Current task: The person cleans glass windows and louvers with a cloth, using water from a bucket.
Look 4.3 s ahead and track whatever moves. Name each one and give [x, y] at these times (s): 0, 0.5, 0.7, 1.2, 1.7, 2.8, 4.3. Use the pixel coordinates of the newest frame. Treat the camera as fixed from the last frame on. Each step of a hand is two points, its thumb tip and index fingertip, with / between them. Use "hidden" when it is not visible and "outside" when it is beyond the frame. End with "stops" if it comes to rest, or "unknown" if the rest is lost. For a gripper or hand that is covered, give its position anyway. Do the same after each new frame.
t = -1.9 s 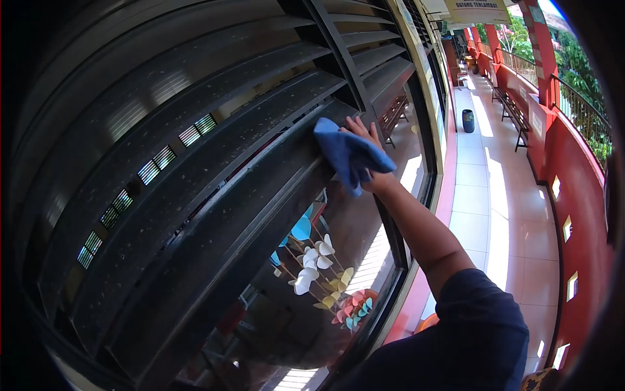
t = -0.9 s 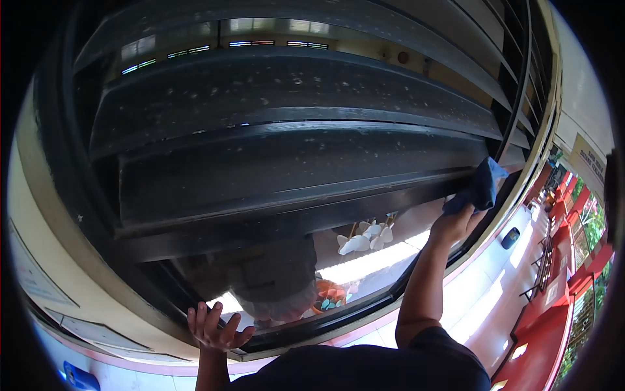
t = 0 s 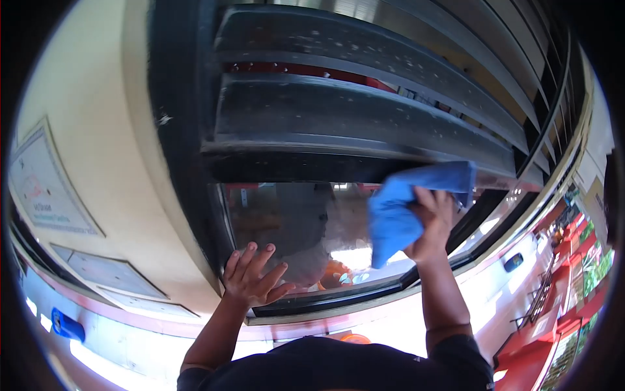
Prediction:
blue cleaning cloth: [408, 203] [268, 173] [225, 174] [261, 192] [179, 161] [322, 170] [227, 202]
left hand: [292, 283]/[282, 263] [287, 280]/[272, 266] [286, 277]/[272, 266] [283, 277]/[273, 273] [283, 275]/[272, 272] [300, 332]/[294, 322] [268, 255]/[228, 213]
right hand: [396, 216]/[412, 202] [264, 204]/[266, 179] [210, 223]/[210, 196] [274, 220]/[240, 217] [224, 193]/[163, 152] [376, 191]/[428, 107] [215, 214]/[202, 162]

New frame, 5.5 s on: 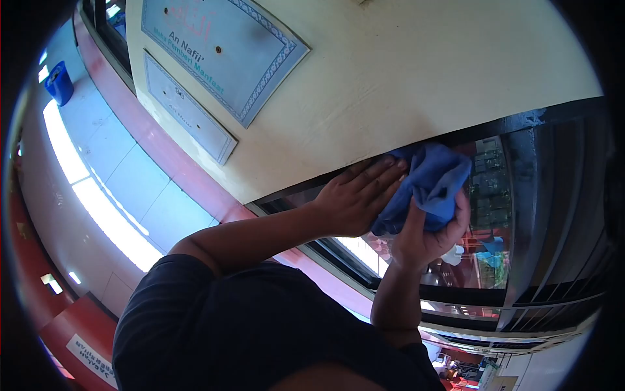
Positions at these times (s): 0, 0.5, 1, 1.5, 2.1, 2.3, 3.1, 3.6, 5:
blue cleaning cloth: [425, 184] [287, 209] [294, 212] [536, 153] hidden hidden [595, 145] [521, 138] [570, 218]
left hand: [377, 211]/[393, 181] [279, 230]/[281, 211] [286, 248]/[291, 222] [470, 218]/[517, 153] [532, 220]/[573, 163] [561, 180]/[587, 136] [543, 183]/[567, 144] [466, 210]/[487, 188] [529, 242]/[592, 191]
right hand: [411, 202]/[449, 191] [284, 210]/[290, 192] [297, 222]/[309, 196] [552, 192]/[574, 182] unknown

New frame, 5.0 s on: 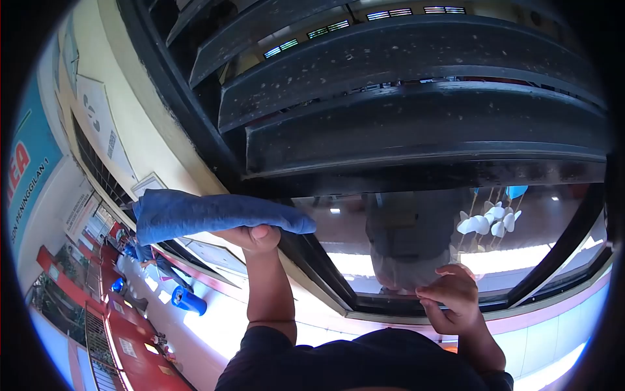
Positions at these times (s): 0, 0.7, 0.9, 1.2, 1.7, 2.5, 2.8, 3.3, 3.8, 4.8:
blue cleaning cloth: [215, 213] [311, 164] [391, 141] [437, 128] [277, 170] [311, 152] [288, 173] [368, 152] [438, 144] [522, 158]
left hand: [273, 235]/[189, 200] [332, 147]/[310, 113] [435, 150]/[410, 98] [489, 187]/[487, 124] [298, 162]/[284, 120] [345, 184]/[324, 141] [302, 206]/[299, 170] [380, 202]/[375, 158] [471, 203]/[467, 153] [505, 164]/[524, 153]
right hand: [427, 298]/[420, 295] [466, 287]/[463, 286] [465, 284]/[460, 284] [450, 287]/[443, 287] [464, 294]/[461, 290] [458, 295]/[456, 291] [447, 292]/[443, 290] [433, 293]/[428, 290] [453, 301]/[452, 297] [464, 203]/[504, 161]

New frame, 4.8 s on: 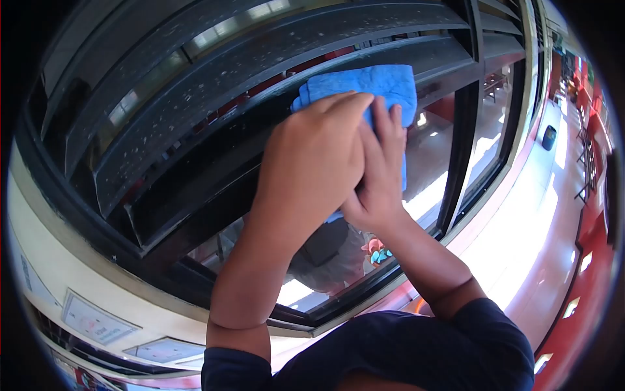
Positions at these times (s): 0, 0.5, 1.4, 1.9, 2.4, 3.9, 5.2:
blue cleaning cloth: [363, 108] [355, 114] [368, 98] [472, 78] [444, 74] [440, 73] [217, 168]
left hand: [347, 119]/[361, 102] [192, 211]/[182, 186] [179, 191]/[164, 163] [195, 193]/[177, 164] [206, 180]/[180, 157] [194, 193]/[182, 178] [149, 294]/[150, 248]
right hand: [334, 173]/[349, 119] [328, 166]/[326, 138] [338, 152]/[346, 141] [468, 60]/[467, 63] [442, 77]/[447, 78] [438, 51]/[432, 40] [206, 185]/[215, 170]

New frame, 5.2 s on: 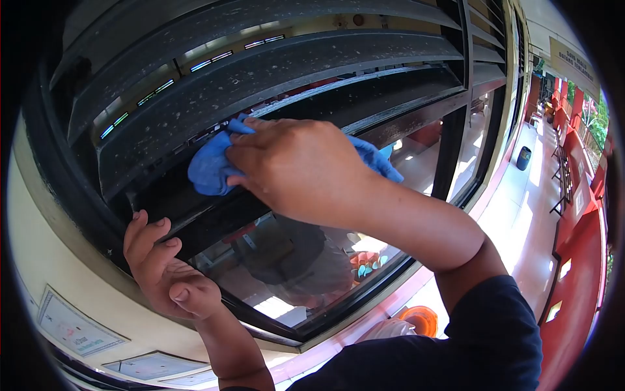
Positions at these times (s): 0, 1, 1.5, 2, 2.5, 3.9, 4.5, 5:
blue cleaning cloth: [259, 156] [228, 205] [226, 221] [141, 224] [154, 234] [305, 162] [269, 242] [346, 160]
left hand: [173, 291]/[171, 237] [167, 374]/[157, 323] [156, 364]/[154, 312] [155, 356]/[158, 307] [159, 356]/[159, 307] [165, 334]/[167, 297] [161, 323]/[164, 293] [168, 314]/[169, 286]
right hand: [247, 172]/[254, 159] [152, 224]/[143, 212] [150, 225]/[143, 214] [169, 235]/[149, 222] [184, 238]/[157, 237] [217, 209]/[197, 208] [206, 213]/[206, 206] [253, 213]/[252, 205]

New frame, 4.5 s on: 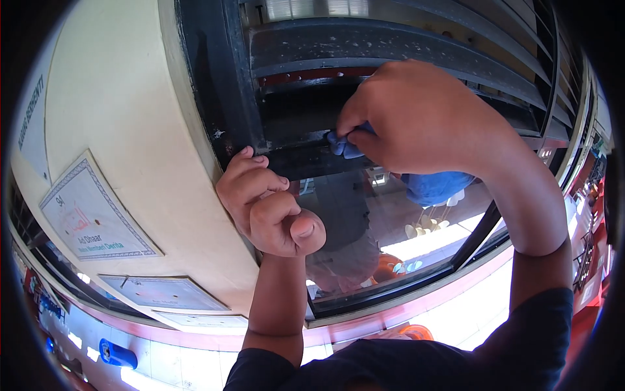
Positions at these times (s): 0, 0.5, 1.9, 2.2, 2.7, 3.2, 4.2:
blue cleaning cloth: [425, 181] [479, 146] [557, 165] [568, 170] [566, 178] [566, 163] [533, 112]
left hand: [297, 226]/[289, 198] [307, 218]/[296, 192] [483, 167]/[457, 134] [501, 160]/[472, 127] [502, 159]/[472, 128] stops
right hand: [375, 135]/[368, 131] [415, 153]/[409, 148] [531, 144]/[528, 141] [541, 145]/[537, 136] [549, 147]/[545, 139] [545, 124]/[547, 120] [541, 128]/[538, 112]

